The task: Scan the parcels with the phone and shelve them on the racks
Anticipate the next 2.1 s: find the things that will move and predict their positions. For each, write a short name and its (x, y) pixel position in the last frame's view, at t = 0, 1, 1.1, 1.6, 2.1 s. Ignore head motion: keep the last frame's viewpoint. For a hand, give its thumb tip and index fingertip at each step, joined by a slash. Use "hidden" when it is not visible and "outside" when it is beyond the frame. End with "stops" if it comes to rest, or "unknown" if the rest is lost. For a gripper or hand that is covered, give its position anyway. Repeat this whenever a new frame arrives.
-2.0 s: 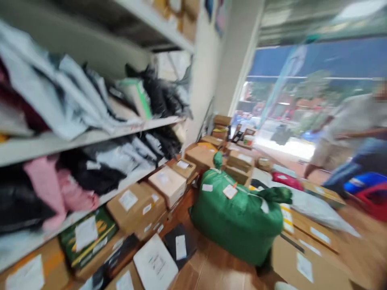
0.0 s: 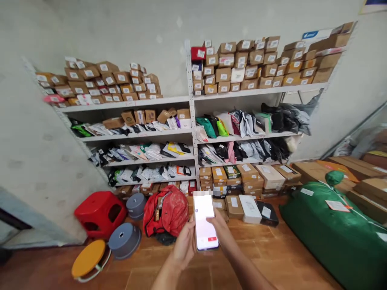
smartphone: (205, 221) (199, 208) (201, 207) stops
left hand: (197, 218)/(201, 208) (193, 207)/(195, 199) (194, 206)/(196, 198) stops
right hand: (206, 216)/(204, 210) (206, 212)/(200, 202) (206, 211)/(201, 201) (202, 211)/(203, 199) (207, 211)/(202, 198)

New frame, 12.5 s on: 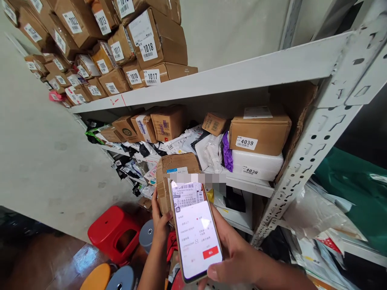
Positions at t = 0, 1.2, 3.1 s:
taped brown box with blue-edged label: (175, 179) (211, 16) (197, 47)

